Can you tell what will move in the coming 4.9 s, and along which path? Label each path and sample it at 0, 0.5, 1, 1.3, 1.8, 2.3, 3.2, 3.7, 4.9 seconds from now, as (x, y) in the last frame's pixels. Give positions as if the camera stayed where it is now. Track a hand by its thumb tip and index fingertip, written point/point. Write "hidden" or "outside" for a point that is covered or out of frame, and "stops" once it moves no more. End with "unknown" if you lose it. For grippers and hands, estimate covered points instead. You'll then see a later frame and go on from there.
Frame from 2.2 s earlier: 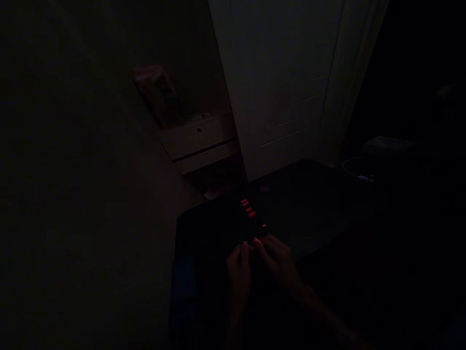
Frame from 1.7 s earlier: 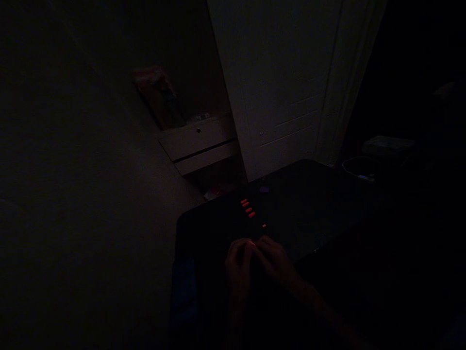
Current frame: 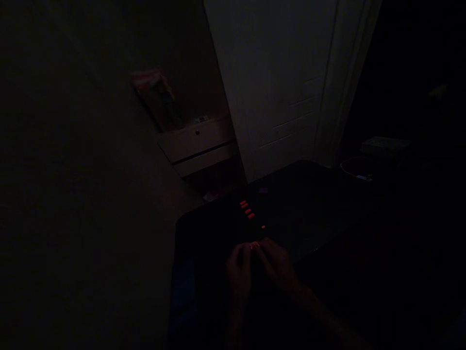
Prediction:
right hand: (257, 247)/(251, 254) (254, 247)/(249, 245) (254, 249)/(248, 246) (256, 248)/(249, 251) (253, 249)/(250, 252) (251, 246)/(249, 243) (254, 241)/(252, 244) (255, 246)/(248, 242) (254, 249)/(245, 246)

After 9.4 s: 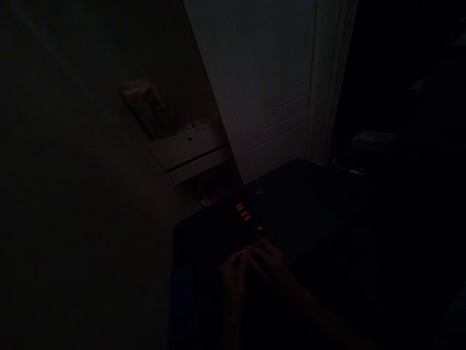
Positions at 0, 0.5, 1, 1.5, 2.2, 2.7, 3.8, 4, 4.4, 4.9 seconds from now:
left hand: (248, 251)/(251, 254) (246, 248)/(251, 256) (249, 253)/(250, 258) (250, 252)/(253, 259) (249, 252)/(250, 252) (249, 250)/(249, 250) (248, 251)/(251, 252) (249, 250)/(250, 250) (249, 250)/(250, 250) (247, 251)/(242, 245)

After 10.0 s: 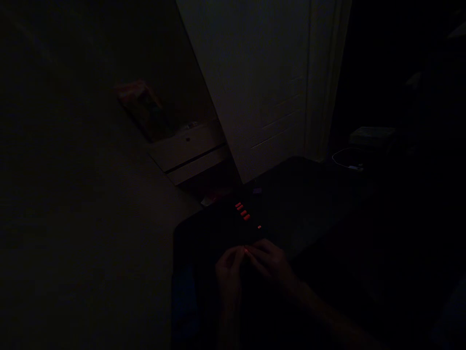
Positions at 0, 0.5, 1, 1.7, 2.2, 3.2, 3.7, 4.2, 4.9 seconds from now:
left hand: (244, 249)/(242, 250) (244, 249)/(239, 247) (244, 248)/(245, 249) (242, 247)/(244, 250) (246, 249)/(246, 252) (248, 251)/(249, 255) (248, 248)/(249, 250) (251, 248)/(252, 252) (247, 249)/(245, 250)

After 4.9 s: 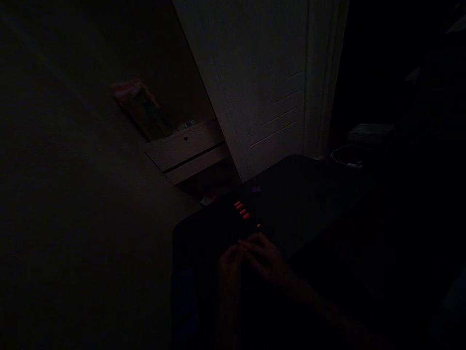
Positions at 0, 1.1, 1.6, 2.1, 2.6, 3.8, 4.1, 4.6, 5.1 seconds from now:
right hand: (247, 254)/(238, 242) (247, 246)/(244, 245) (248, 244)/(245, 242) (249, 247)/(246, 242) (250, 245)/(245, 243) (249, 245)/(241, 245) (251, 249)/(240, 248) (247, 248)/(242, 242) (247, 252)/(240, 246)

